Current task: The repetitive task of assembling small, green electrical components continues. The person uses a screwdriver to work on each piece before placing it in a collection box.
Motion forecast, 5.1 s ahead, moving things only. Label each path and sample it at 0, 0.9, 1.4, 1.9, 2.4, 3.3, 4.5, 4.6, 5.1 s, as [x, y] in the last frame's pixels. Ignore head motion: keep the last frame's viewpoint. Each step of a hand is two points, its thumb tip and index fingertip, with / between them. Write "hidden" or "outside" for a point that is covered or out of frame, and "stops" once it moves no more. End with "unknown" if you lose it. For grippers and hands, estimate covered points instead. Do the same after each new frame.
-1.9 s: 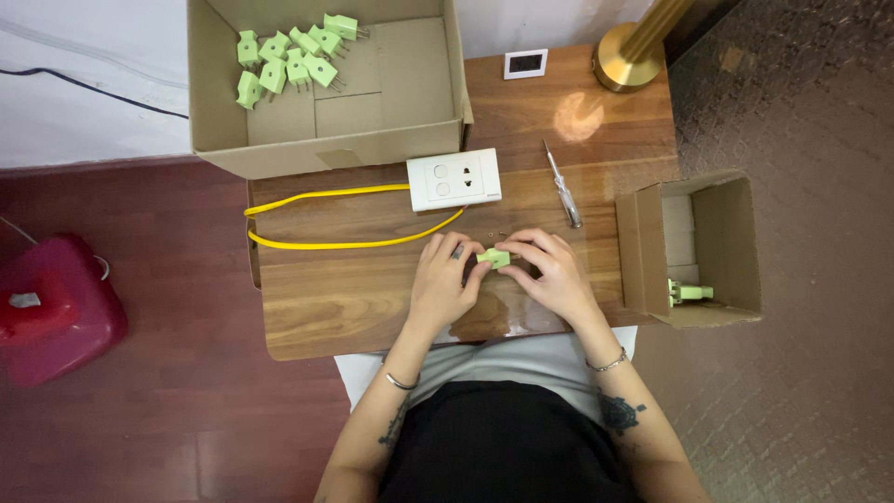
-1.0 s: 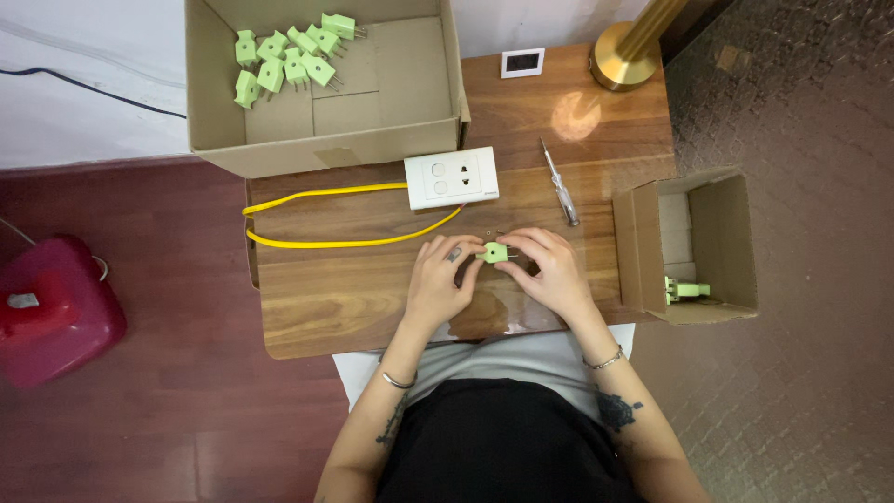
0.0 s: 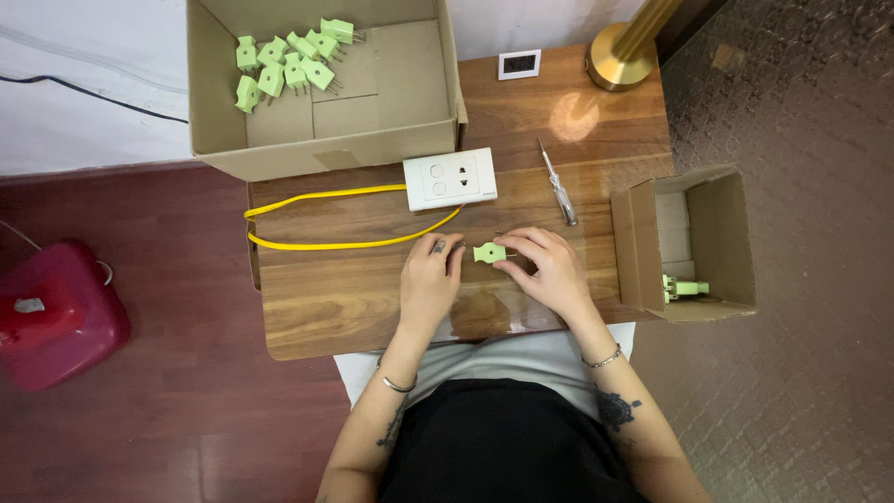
green two-pin plug: [490, 253] [493, 251] [497, 252] [494, 250] [494, 254] [483, 228] stops
left hand: [459, 249]/[461, 240] [479, 254]/[480, 249] [488, 258]/[491, 253] [486, 263]/[487, 257] [477, 267]/[489, 254] [483, 242]/[482, 230] [482, 244]/[482, 233] stops
right hand: [496, 262]/[496, 243] [495, 260]/[496, 243] [497, 261]/[497, 244] [497, 260]/[497, 243] [498, 263]/[496, 243] [512, 241]/[508, 236] [507, 246]/[506, 234] [507, 245]/[507, 235] [491, 246]/[494, 241]

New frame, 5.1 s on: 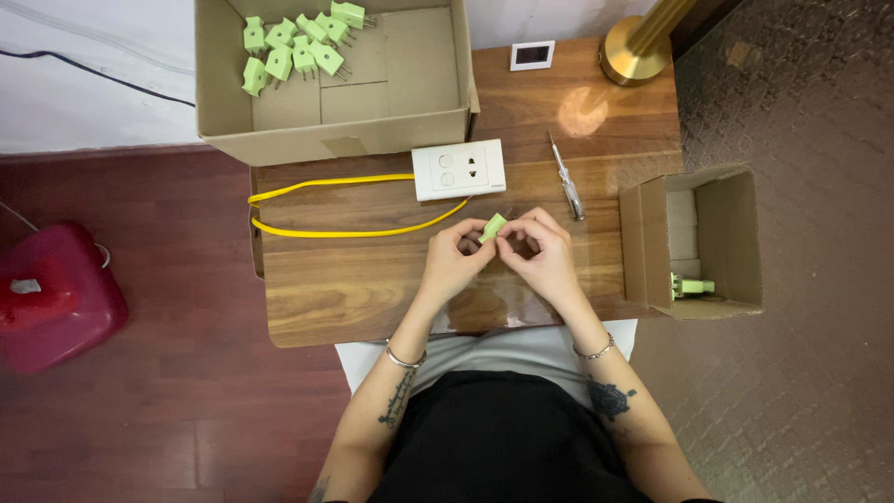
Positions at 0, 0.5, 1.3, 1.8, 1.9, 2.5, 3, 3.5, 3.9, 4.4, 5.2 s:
clear-handled screwdriver: [567, 180] [567, 180] [571, 181] [550, 251] [544, 258] [531, 257] stops
right hand: [498, 240]/[502, 235] [504, 235]/[507, 227] [571, 200]/[584, 200] [556, 264]/[559, 256] [548, 268]/[550, 260] [538, 271]/[539, 260] [538, 260]/[545, 245] [543, 260]/[555, 250] [529, 268]/[544, 257] [549, 259]/[546, 242] [537, 259]/[539, 245]

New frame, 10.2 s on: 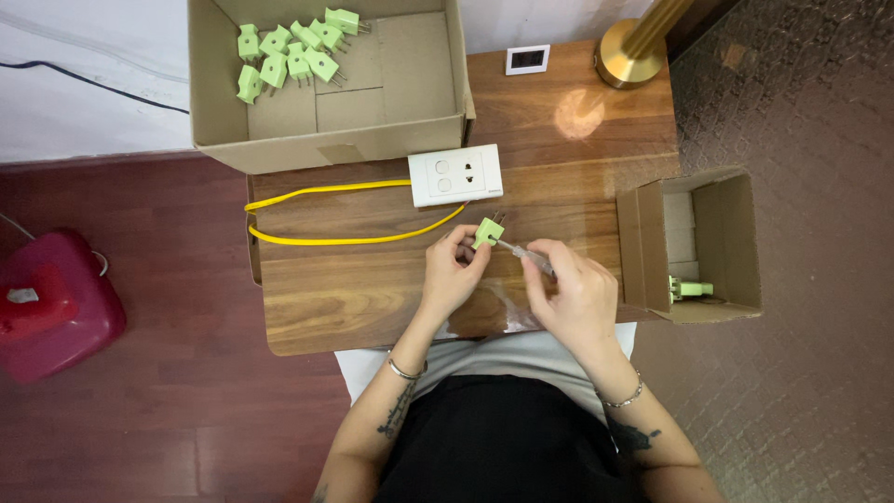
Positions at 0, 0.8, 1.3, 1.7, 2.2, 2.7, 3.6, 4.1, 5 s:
clear-handled screwdriver: [524, 256] [529, 258] [522, 257] [518, 257] [520, 257] [520, 256] [518, 251] [570, 233] [548, 196]
right hand: [528, 263]/[529, 252] [540, 272]/[537, 264] [530, 272]/[531, 262] [522, 261]/[536, 267] [516, 260]/[542, 273] [513, 269]/[530, 247] [518, 261]/[528, 256] [569, 238]/[580, 234] [544, 209]/[560, 201]

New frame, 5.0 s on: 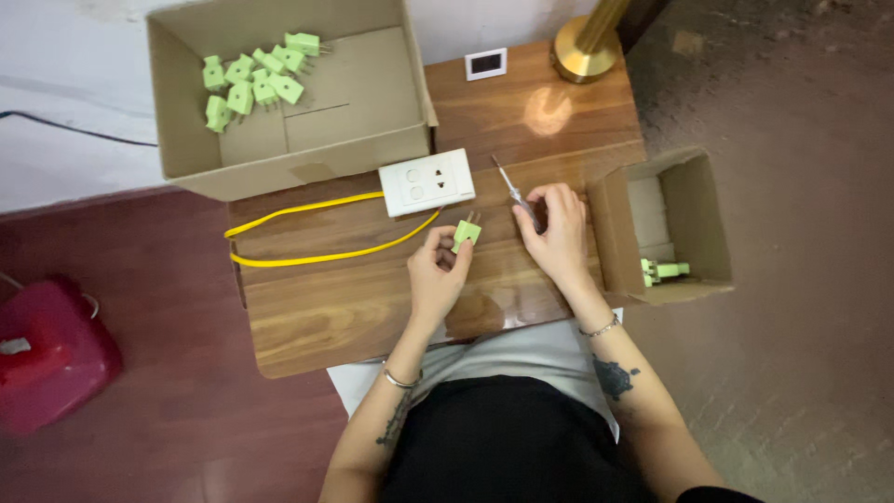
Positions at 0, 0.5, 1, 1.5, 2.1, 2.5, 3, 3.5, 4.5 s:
green two-pin plug: [467, 235] [612, 235] hidden hidden hidden hidden [665, 260] stops
green two-pin plug: [286, 88] [286, 88] [286, 88] [286, 88] [286, 88] [286, 88] [286, 88] [345, 136] [459, 229]
left hand: [467, 245]/[461, 234] [625, 254]/[613, 230] [670, 245]/[672, 240] [660, 253]/[664, 254] [662, 258]/[668, 258] [665, 257]/[672, 258] [454, 73]/[443, 82] [293, 96]/[307, 95] [465, 246]/[466, 217]
right hand: [515, 209]/[530, 200] [541, 205]/[546, 193] [540, 202]/[541, 197] [547, 204]/[547, 199] [552, 202]/[553, 197] [553, 202]/[552, 196] [559, 206]/[556, 204] [554, 209]/[552, 206] [549, 206]/[549, 201]

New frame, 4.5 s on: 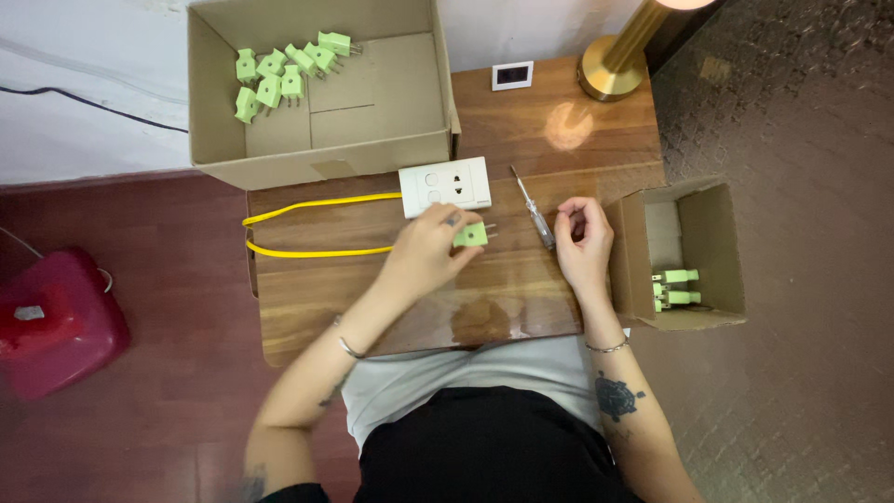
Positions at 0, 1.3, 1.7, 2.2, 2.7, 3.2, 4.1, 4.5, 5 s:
clear-handled screwdriver: [534, 211] [531, 210] [535, 211] [542, 214] [519, 229] [505, 228] [495, 228] stops
right hand: [562, 216]/[562, 211] [533, 220]/[547, 213] [534, 222]/[549, 220] [542, 222]/[557, 217] [509, 229]/[515, 222] [489, 228]/[503, 220] [481, 230]/[493, 222] [489, 236]/[486, 239] [482, 246]/[484, 216]

